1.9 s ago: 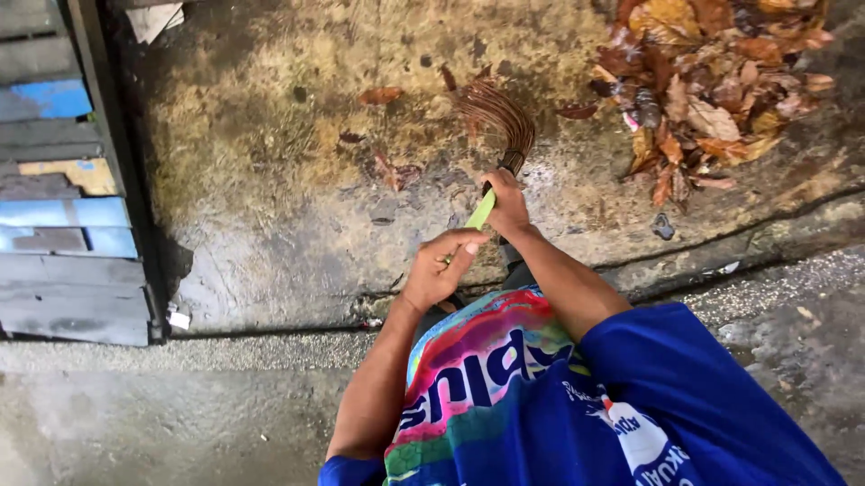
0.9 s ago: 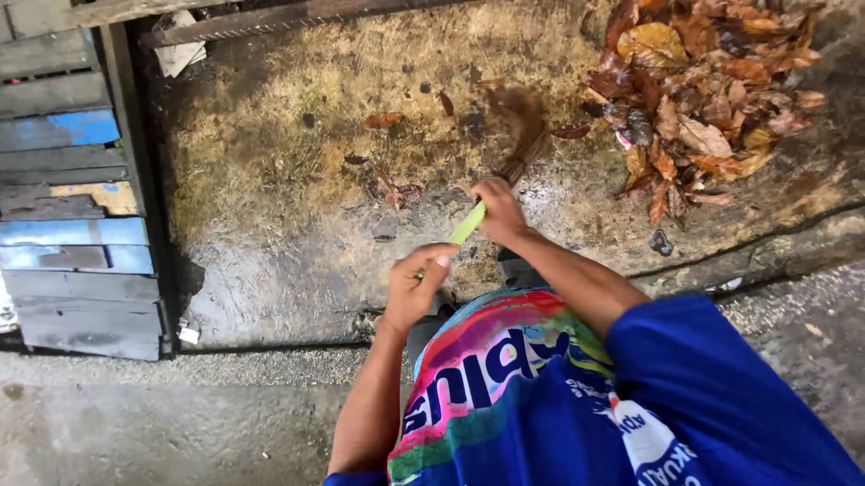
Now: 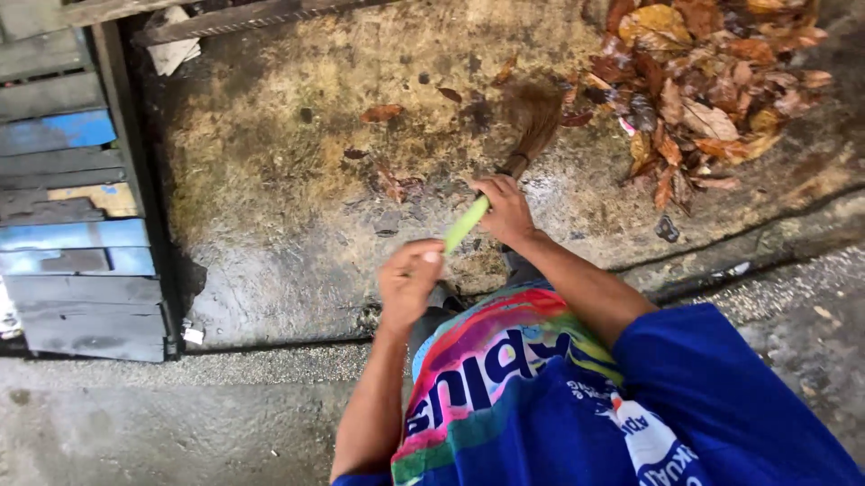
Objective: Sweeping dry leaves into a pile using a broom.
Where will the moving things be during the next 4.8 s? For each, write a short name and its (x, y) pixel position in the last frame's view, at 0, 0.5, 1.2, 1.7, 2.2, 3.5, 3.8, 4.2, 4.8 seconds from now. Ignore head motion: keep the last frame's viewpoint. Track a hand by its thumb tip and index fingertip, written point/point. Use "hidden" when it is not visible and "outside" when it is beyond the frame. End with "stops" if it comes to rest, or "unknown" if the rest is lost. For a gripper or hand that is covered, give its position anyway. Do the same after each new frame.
stick broom with green handle: (497, 188) (400, 197) (442, 193) (479, 197) (447, 193) (392, 248) (298, 296) (371, 271) (396, 265)
left hand: (433, 254)/(439, 245) (380, 310)/(384, 310) (400, 313)/(407, 302) (409, 274)/(419, 263) (416, 270)/(420, 259) (365, 395)/(369, 386) (271, 411)/(273, 404) (319, 356)/(325, 344) (355, 335)/(365, 328)
right hand: (476, 206)/(475, 181) (390, 200)/(389, 188) (424, 190)/(429, 175) (470, 201)/(468, 194) (434, 195)/(431, 183) (406, 258)/(397, 233) (318, 295)/(302, 285) (374, 277)/(371, 263) (401, 272)/(396, 254)

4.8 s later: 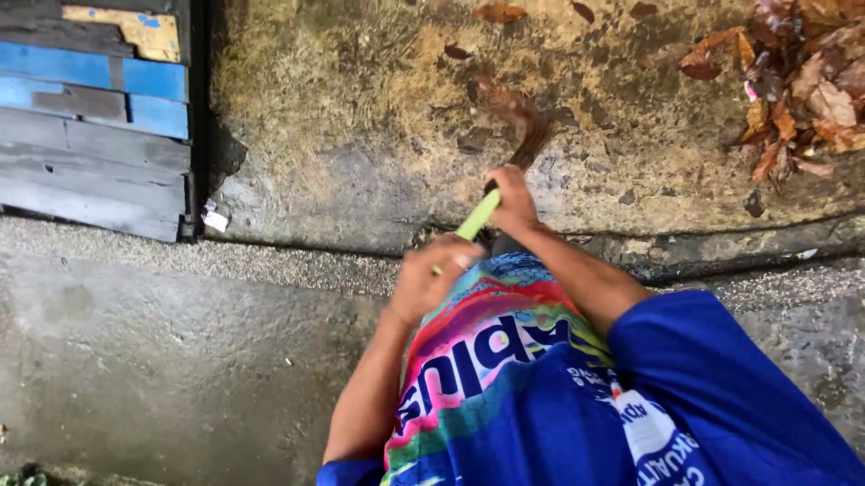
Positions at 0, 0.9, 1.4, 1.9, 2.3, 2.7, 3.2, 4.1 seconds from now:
stick broom with green handle: (499, 189) (519, 169) (495, 152) (499, 144) (445, 155) (462, 133) (432, 115) (543, 130)
crumpled reddish-brown leaf: (497, 94) (538, 72) (536, 61) (568, 25) (568, 25) (568, 25) (568, 25) (606, 29)
left hand: (465, 259)/(476, 252) (480, 256)/(489, 247) (454, 238)/(464, 230) (420, 269)/(437, 260) (424, 246)/(441, 242) (422, 249)/(440, 247) (388, 171)/(403, 165) (513, 220)/(528, 219)
right hand: (485, 200)/(485, 178) (497, 177)/(505, 160) (467, 166)/(473, 149) (462, 156)/(479, 133) (421, 173)/(424, 151) (436, 143)/(453, 119) (416, 123)/(420, 111) (501, 134)/(517, 122)

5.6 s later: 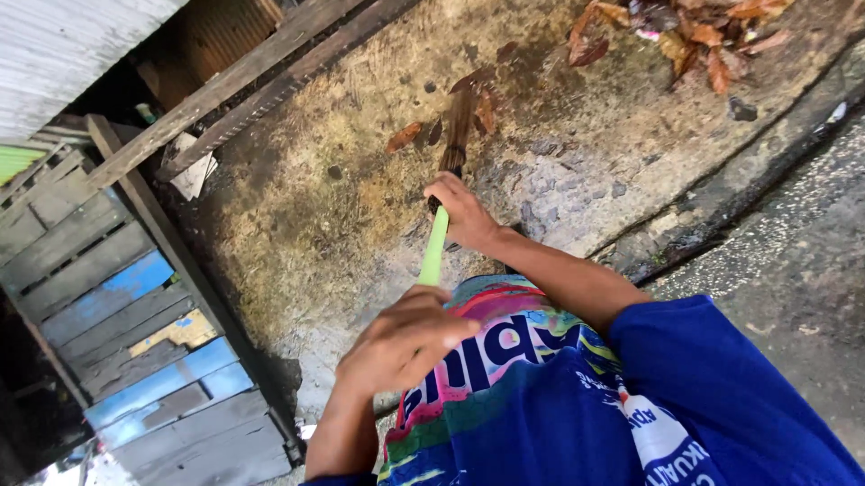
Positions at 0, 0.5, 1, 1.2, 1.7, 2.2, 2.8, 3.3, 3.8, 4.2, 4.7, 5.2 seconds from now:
stick broom with green handle: (443, 203) (511, 173) (486, 183) (540, 174) (422, 192) (399, 219) (402, 222) (457, 199) (478, 208) (429, 227) (478, 201) (473, 189)
orange-brown leaf: (404, 135) (404, 135) (404, 135) (404, 135) (404, 135) (398, 120) (438, 98) (503, 67) (480, 84) (480, 84) (481, 77) (549, 63)
crumpled reddish-brown leaf: (484, 108) (504, 71) (535, 62) (533, 62) (498, 60) (498, 60) (498, 60) hidden hidden hidden hidden hidden
left hand: (454, 338)/(471, 329) (481, 259)/(492, 250) (494, 295)/(505, 289) (517, 255)/(527, 247) (435, 316)/(446, 309) (380, 297)/(387, 285) (408, 331)/(418, 323) (438, 323)/(449, 319) (477, 299)/(489, 290) (455, 379)/(472, 369) (482, 312)/(494, 304) (490, 284)/(500, 278)
right hand: (429, 213)/(431, 197) (498, 184)/(498, 168) (466, 193)/(466, 178) (523, 186)/(520, 170) (418, 202)/(416, 183) (405, 230)/(398, 216) (402, 230)/(394, 216) (446, 206)/(447, 196) (472, 215)/(469, 199) (419, 241)/(415, 222) (470, 209)/(469, 192) (461, 201)/(457, 185)

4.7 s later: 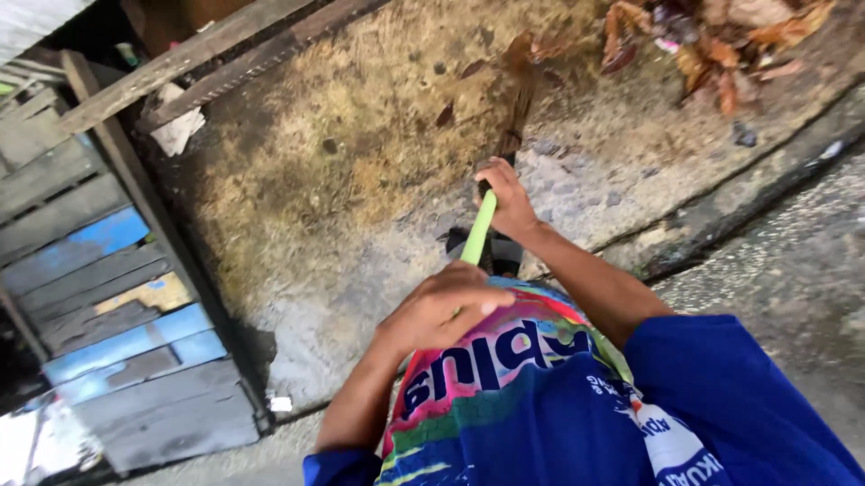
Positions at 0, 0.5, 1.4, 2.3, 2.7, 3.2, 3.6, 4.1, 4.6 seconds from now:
stick broom with green handle: (493, 189) (488, 176) (600, 149) (780, 73) (760, 27) (861, 82) outside outside outside
orange-brown leaf: (519, 51) (598, 42) (651, 31) hidden hidden hidden hidden hidden hidden
left hand: (493, 305)/(507, 299) (504, 277)/(516, 271) (602, 230)/(622, 222) (776, 138)/(791, 131) (752, 57)/(763, 45) outside (837, 123)/(830, 83) outside outside
right hand: (478, 198)/(480, 179) (469, 188)/(467, 170) (564, 166)/(563, 149) (713, 124)/(741, 91) (725, 152)/(753, 125) (824, 147)/(835, 101) outside outside unknown

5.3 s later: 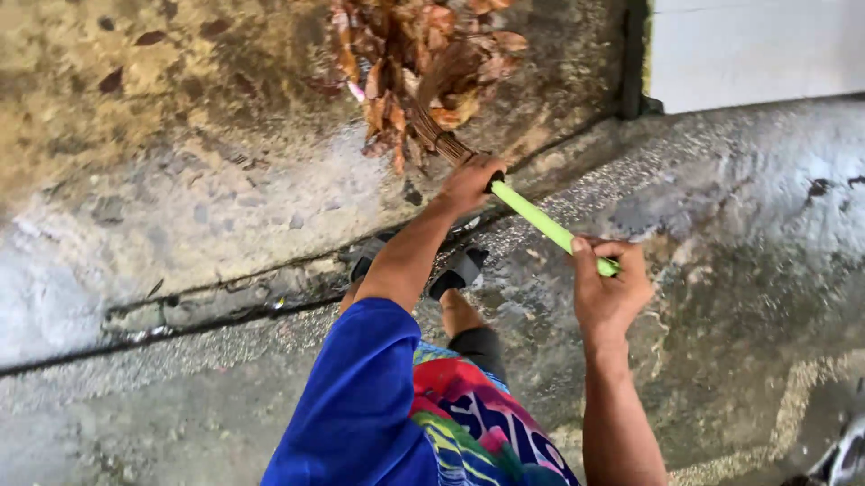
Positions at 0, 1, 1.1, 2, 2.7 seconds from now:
stick broom with green handle: (497, 186) (545, 169) (519, 172) (345, 195) (335, 237)
pile of brown leaves: (419, 68) (369, 55) (370, 60) (289, 79) (202, 176)
small clump of brown leaves: hidden hidden hidden (145, 119) (84, 185)
left hand: (495, 185)/(501, 173) (550, 174)/(562, 161) (526, 181)/(537, 163) (354, 190)/(366, 173) (354, 220)/(369, 196)
right hand: (583, 238)/(598, 247) (663, 264)/(673, 271) (624, 244)/(633, 253) (449, 230)/(454, 236) (445, 308)/(462, 308)

